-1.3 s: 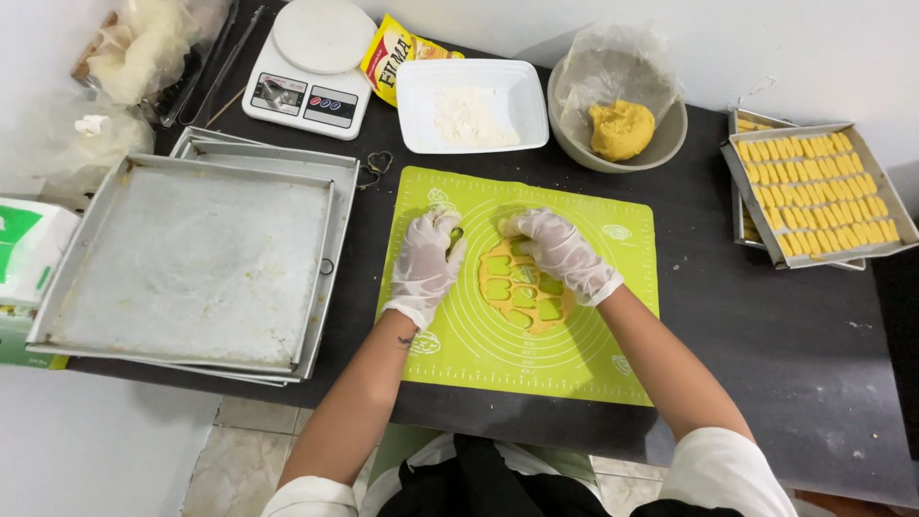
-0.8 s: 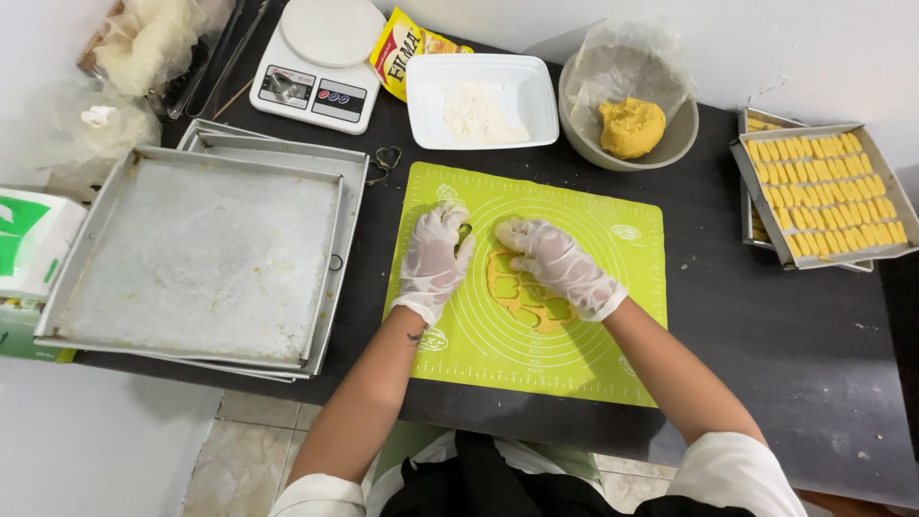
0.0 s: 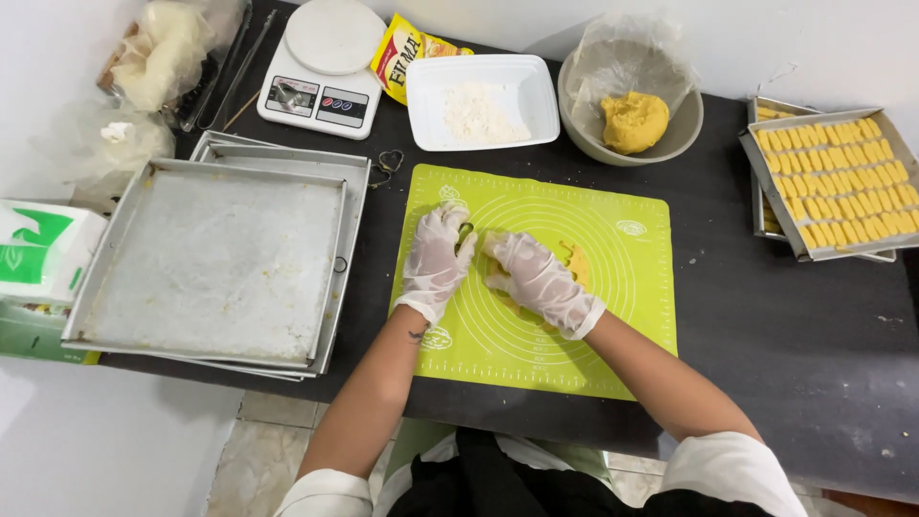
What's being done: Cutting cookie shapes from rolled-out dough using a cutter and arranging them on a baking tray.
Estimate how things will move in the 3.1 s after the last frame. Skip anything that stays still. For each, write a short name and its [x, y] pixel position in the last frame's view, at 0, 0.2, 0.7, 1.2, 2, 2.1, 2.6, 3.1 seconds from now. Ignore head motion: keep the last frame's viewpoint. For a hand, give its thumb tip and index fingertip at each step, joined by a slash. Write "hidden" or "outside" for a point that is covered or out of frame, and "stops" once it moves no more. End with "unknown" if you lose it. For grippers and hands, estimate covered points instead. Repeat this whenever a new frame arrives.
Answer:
yellow dough sheet with cut-out holes: [543, 270] [556, 274] [551, 276] [540, 292] [545, 289] [538, 286] [560, 274] [556, 272]
left hand: [474, 234]/[468, 215] [473, 233]/[467, 215] [472, 234]/[467, 202] [482, 237]/[475, 204] [493, 253]/[503, 218] stops
right hand: [489, 288]/[482, 257] [484, 281]/[486, 268] [480, 311]/[477, 260] [523, 273]/[512, 260] [518, 292]/[521, 269] [508, 312]/[510, 270] [514, 292]/[506, 281] [524, 293]/[501, 259]

